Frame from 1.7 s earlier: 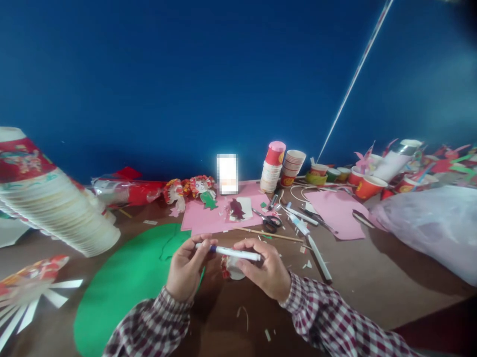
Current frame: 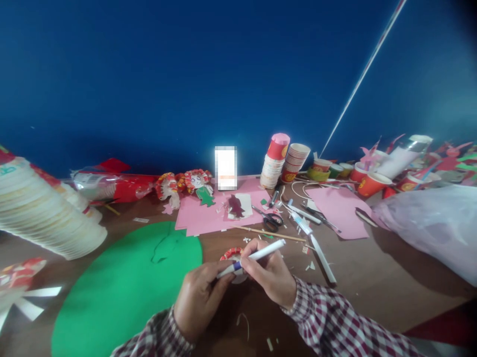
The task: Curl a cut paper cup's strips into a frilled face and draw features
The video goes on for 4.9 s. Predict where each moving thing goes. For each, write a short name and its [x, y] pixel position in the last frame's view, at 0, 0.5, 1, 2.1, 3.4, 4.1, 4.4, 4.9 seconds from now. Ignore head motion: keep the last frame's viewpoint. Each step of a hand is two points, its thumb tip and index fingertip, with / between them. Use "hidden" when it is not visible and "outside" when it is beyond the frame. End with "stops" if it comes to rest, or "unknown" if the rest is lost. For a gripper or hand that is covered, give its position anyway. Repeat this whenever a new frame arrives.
white marker with blue band: [259, 255] [267, 257] [271, 260] [289, 252] [284, 234] [283, 236] [268, 256] [269, 253]
white marker cap: [226, 271] [231, 276] [233, 274] [237, 249] hidden hidden hidden hidden
left hand: [230, 277]/[236, 266] [231, 283]/[239, 270] [231, 282]/[238, 269] [240, 260]/[239, 236] [237, 289]/[230, 242] [232, 285]/[233, 246] stops
right hand: [244, 258]/[246, 262] [249, 258]/[253, 265] [257, 256]/[259, 266] [271, 241]/[267, 230] [276, 230]/[274, 221] [273, 231]/[268, 218] [259, 248]/[249, 237] [258, 246]/[250, 236]

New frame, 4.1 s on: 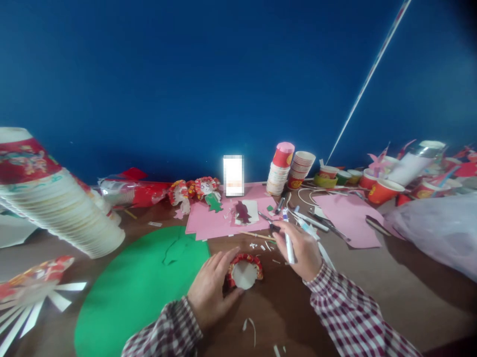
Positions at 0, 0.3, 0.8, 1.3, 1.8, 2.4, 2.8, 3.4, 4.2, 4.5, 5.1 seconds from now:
white marker with blue band: [288, 241] [273, 260] [275, 258] [273, 259] [271, 258] [286, 248] [287, 252] [278, 247] [296, 226] [278, 246] [298, 231]
left hand: [239, 288]/[240, 250] [239, 288]/[240, 250] [239, 287]/[239, 249] [238, 284]/[239, 249] [238, 285]/[238, 247] [238, 286]/[239, 247] [238, 280]/[236, 246] stops
right hand: [278, 236]/[274, 224] [265, 252]/[255, 241] [264, 251]/[256, 240] [265, 251]/[256, 240] [266, 249]/[256, 239] [273, 244]/[265, 234] [270, 249]/[267, 246] [259, 251]/[260, 254] [278, 228]/[276, 227] [263, 249]/[263, 247] [286, 222]/[280, 217]

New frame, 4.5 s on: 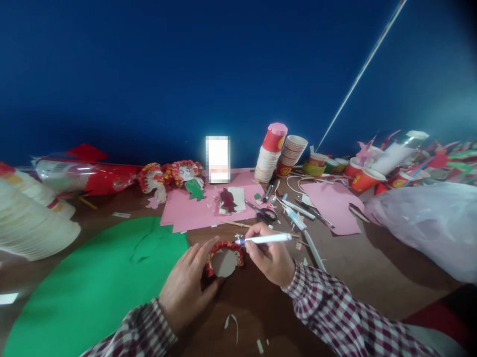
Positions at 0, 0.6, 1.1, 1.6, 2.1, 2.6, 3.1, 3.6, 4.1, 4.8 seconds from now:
white marker with blue band: [265, 239] [288, 223] [312, 209] [298, 213] [295, 213] [283, 229] [278, 232] [263, 244] [260, 247] [257, 245]
white marker cap: [270, 233] [270, 233] [270, 233] [270, 233] [270, 233] [270, 233] [267, 232] [250, 241] [247, 246] [246, 244]
right hand: [249, 243]/[249, 240] [276, 213]/[268, 207] [306, 198]/[307, 188] [298, 208]/[295, 196] [293, 207]/[290, 197] [272, 230]/[267, 216] [269, 234]/[264, 220] [254, 242]/[248, 230] [248, 248]/[242, 236] [246, 246]/[240, 234]

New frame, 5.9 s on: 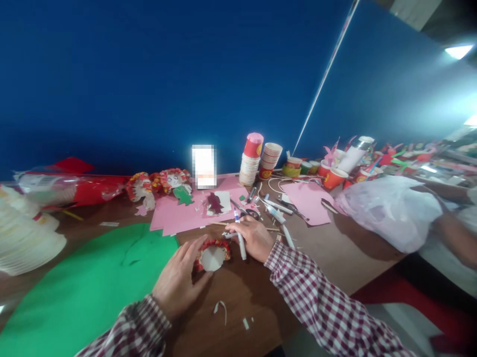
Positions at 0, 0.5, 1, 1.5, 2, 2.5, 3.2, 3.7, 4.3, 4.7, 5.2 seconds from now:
white marker with blue band: [241, 238] [241, 238] [240, 240] [251, 238] [240, 244] [238, 244] [235, 244] [235, 244] [234, 245] [234, 244] [237, 241]
right hand: [233, 237]/[227, 228] [233, 238]/[227, 228] [231, 240]/[224, 228] [237, 239]/[229, 230] [227, 250]/[228, 250] [226, 250]/[226, 250] [224, 250]/[223, 248] stops

